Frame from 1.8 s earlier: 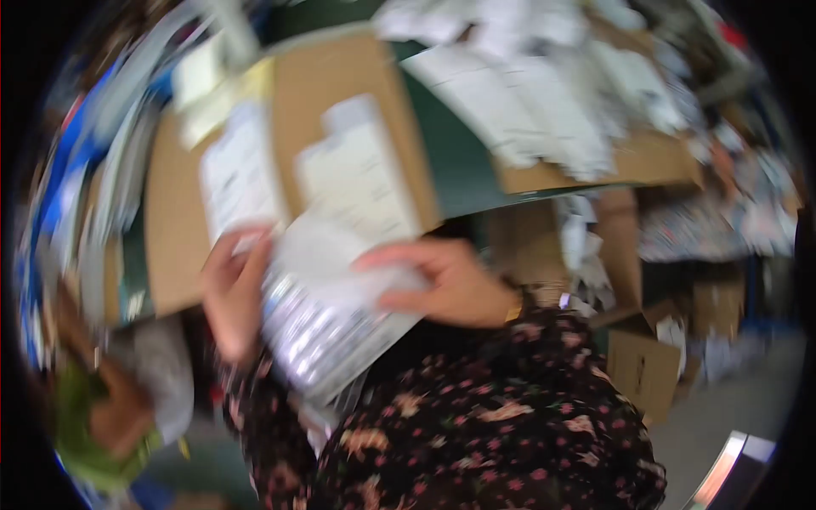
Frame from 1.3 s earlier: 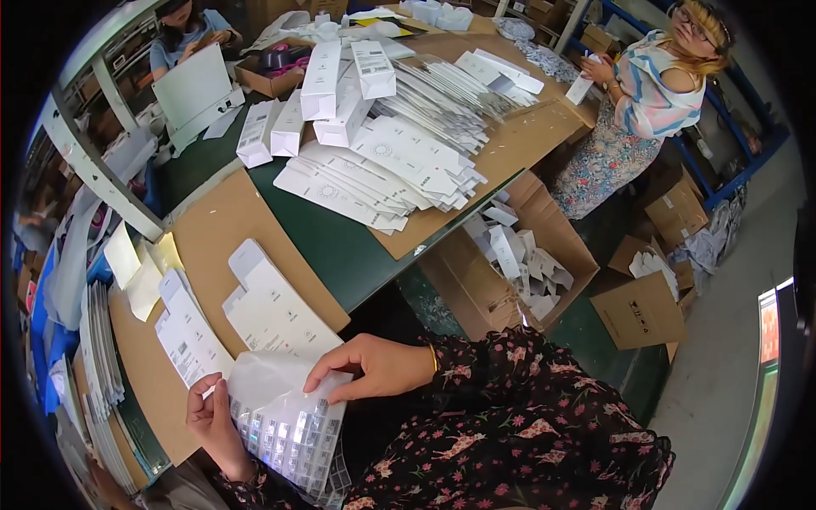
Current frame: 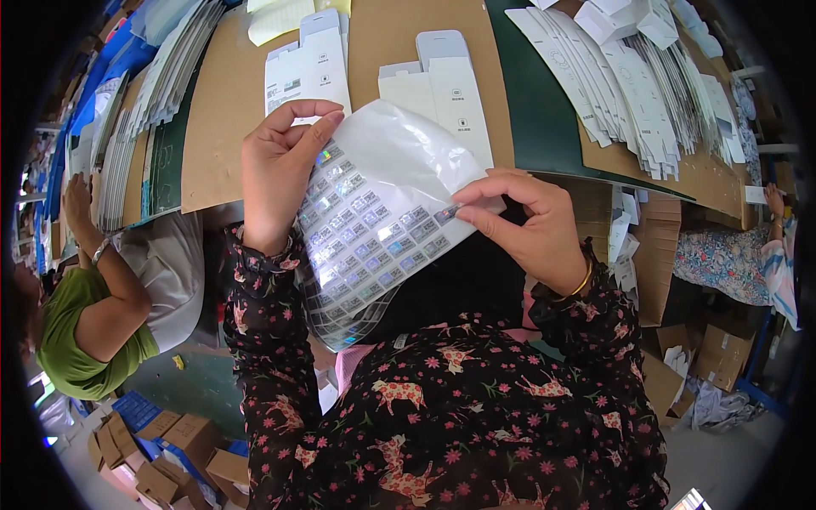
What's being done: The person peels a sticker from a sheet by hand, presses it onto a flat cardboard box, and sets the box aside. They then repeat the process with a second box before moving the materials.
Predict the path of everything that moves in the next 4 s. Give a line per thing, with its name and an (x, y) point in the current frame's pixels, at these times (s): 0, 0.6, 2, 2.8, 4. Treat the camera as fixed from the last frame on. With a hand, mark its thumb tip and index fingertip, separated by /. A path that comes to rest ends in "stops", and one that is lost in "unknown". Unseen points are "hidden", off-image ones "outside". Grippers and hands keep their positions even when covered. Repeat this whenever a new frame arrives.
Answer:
sheet of holographic stickers: (380, 210) (384, 219) (389, 201) (179, 207) (271, 167)
left hand: (335, 118)/(339, 109) (335, 120)/(338, 112) (338, 117)/(342, 109) (143, 96)/(133, 67) (178, 135)/(177, 106)
right hand: (465, 216)/(456, 200) (467, 212)/(458, 203) (467, 212)/(468, 202) (510, 116)/(510, 117) (474, 109)/(476, 107)

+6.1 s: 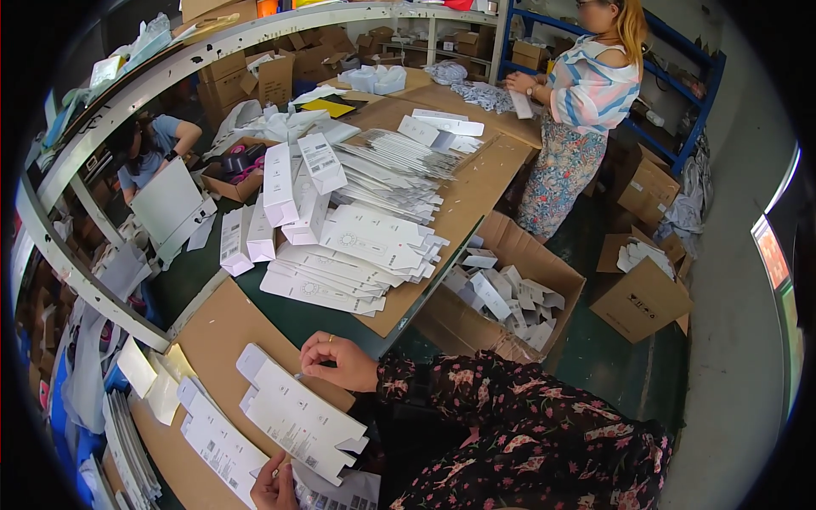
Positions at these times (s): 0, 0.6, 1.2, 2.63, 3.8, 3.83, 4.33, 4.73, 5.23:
left hand: (287, 464)/(282, 452) (291, 463)/(288, 452) (295, 466)/(291, 454) (298, 466)/(293, 455) (317, 457)/(305, 444) (318, 458)/(305, 445) (314, 447)/(303, 434) stops

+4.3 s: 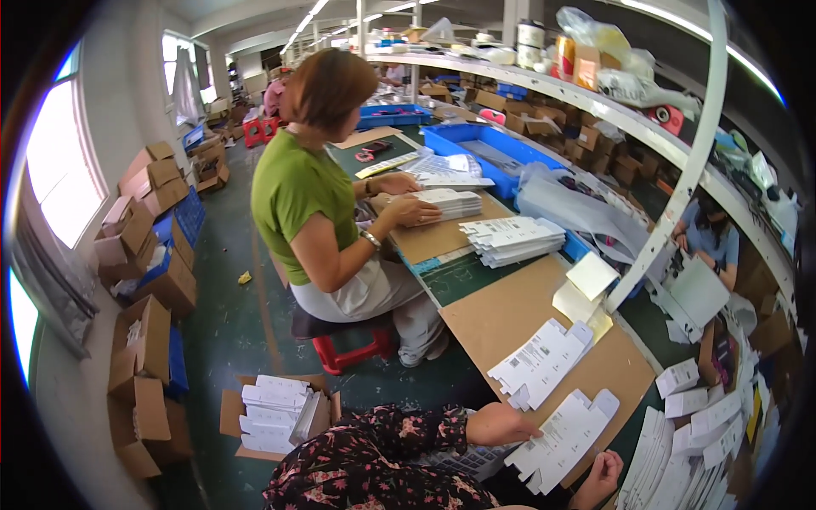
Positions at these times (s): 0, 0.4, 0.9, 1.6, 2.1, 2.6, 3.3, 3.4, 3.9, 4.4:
small holographic sticker: hidden hidden hidden hidden (597, 446) (566, 431) (559, 431) stops
left hand: (524, 440)/(537, 434) (528, 441)/(538, 434) (525, 442)/(537, 434) (513, 438)/(520, 428) (525, 450)/(528, 442) (528, 455)/(545, 440) stops
right hand: (599, 456)/(600, 455) (603, 451)/(602, 452) (602, 457)/(601, 457) (589, 454)/(592, 453) (599, 453)/(598, 451) (570, 437)/(571, 436) (563, 437)/(565, 436) stops

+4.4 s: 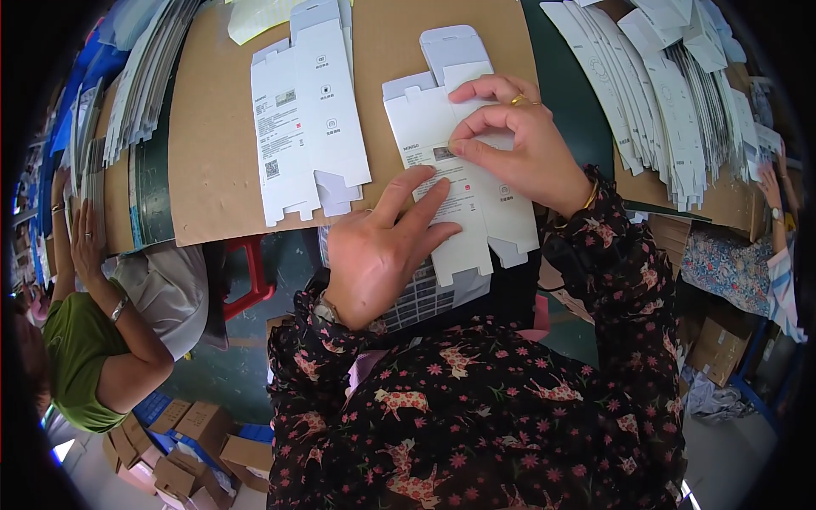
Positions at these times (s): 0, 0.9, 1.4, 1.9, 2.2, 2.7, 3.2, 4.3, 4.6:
small holographic sticker: (445, 153) (443, 152) (445, 149) (446, 146) (451, 138) (437, 149) (437, 146) (438, 74) (437, 39)
flat white cardboard box: (456, 166) (456, 166) (456, 166) (456, 166) (472, 156) (463, 157) (465, 157) (467, 141) (464, 78)
left hand: (448, 229)/(441, 189) (448, 229)/(441, 189) (448, 228)/(442, 188) (434, 230)/(424, 190) (433, 239)/(421, 197) (412, 236)/(408, 198) (405, 231)/(398, 195) (399, 243)/(387, 210) (415, 271)/(405, 241)

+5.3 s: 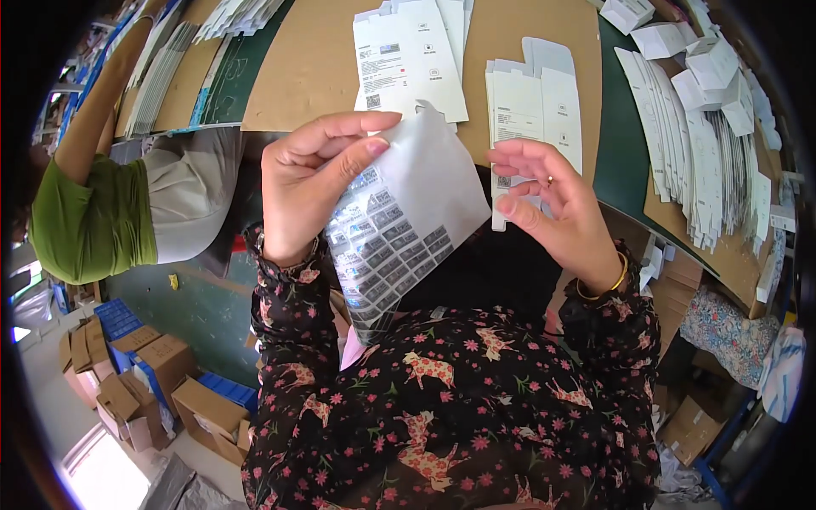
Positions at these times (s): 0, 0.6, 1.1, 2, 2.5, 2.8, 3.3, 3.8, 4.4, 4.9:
sheet of holographic stickers: (402, 217) (404, 241) (448, 220) (412, 264) (411, 244) (413, 248) (425, 248) (433, 248) (474, 233) (474, 233)
small holographic sticker: hidden hidden hidden hidden hidden (465, 221) (473, 216) (484, 212) (530, 126) (521, 135)
left hand: (377, 149)/(386, 120) (357, 144)/(367, 123) (449, 257)/(448, 160) (433, 234)/(423, 229) (438, 215)/(429, 208) (437, 220)/(433, 217) (455, 213)/(454, 208) (468, 205)/(459, 203) (504, 196)/(514, 171) (501, 195)/(514, 162)
right hand: (497, 205)/(498, 147) (460, 262)/(437, 233) (498, 234)/(489, 186) (485, 242)/(481, 217) (495, 228)/(492, 222) (499, 224)/(496, 215) (491, 225)/(490, 209) (496, 221)/(502, 214) (546, 129)/(547, 127) (535, 134)/(539, 132)

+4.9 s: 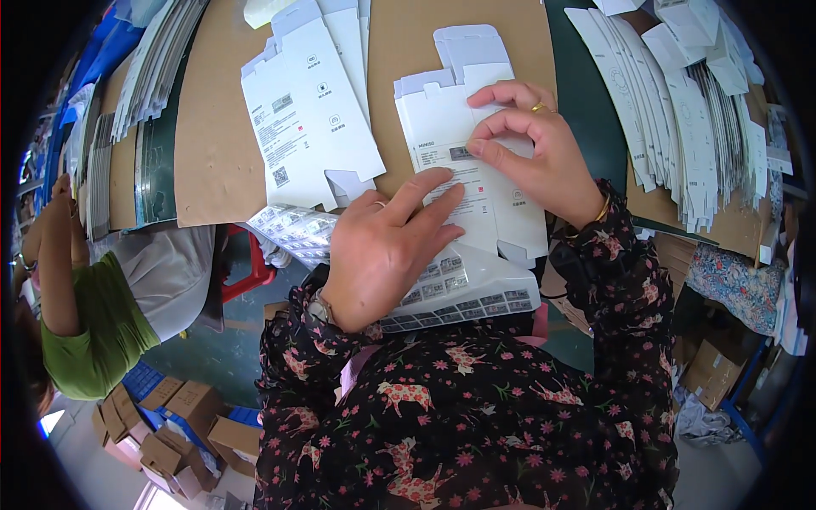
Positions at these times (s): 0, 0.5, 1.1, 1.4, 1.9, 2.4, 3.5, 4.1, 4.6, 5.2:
sheet of holographic stickers: (427, 278) (427, 278) (427, 278) (427, 278) (427, 278) (427, 278) (427, 278) (427, 278) (427, 278) (388, 285)
small holographic sticker: (460, 153) (460, 153) (459, 152) (459, 151) (459, 151) (459, 150) (452, 151) (459, 147) (479, 123) (256, 93)
flat white cardboard box: (469, 159) (469, 159) (469, 159) (469, 159) (469, 159) (469, 159) (469, 159) (476, 162) (494, 145) (270, 108)
left hand: (448, 234)/(454, 195) (450, 235)/(456, 194) (450, 233)/(456, 195) (448, 233)/(455, 194) (445, 233)/(456, 195) (447, 232)/(456, 195) (448, 232)/(454, 194) (424, 251)/(425, 207) (426, 256)/(419, 223) (373, 249)/(363, 227)
right hand: (477, 149)/(481, 143) (476, 148)/(481, 144) (475, 148)/(479, 143) (474, 148)/(479, 142) (474, 146)/(477, 141) (474, 145)/(476, 140) (461, 139)/(474, 120) (530, 196)/(539, 185) (548, 188)/(544, 164) (430, 293)/(420, 238)

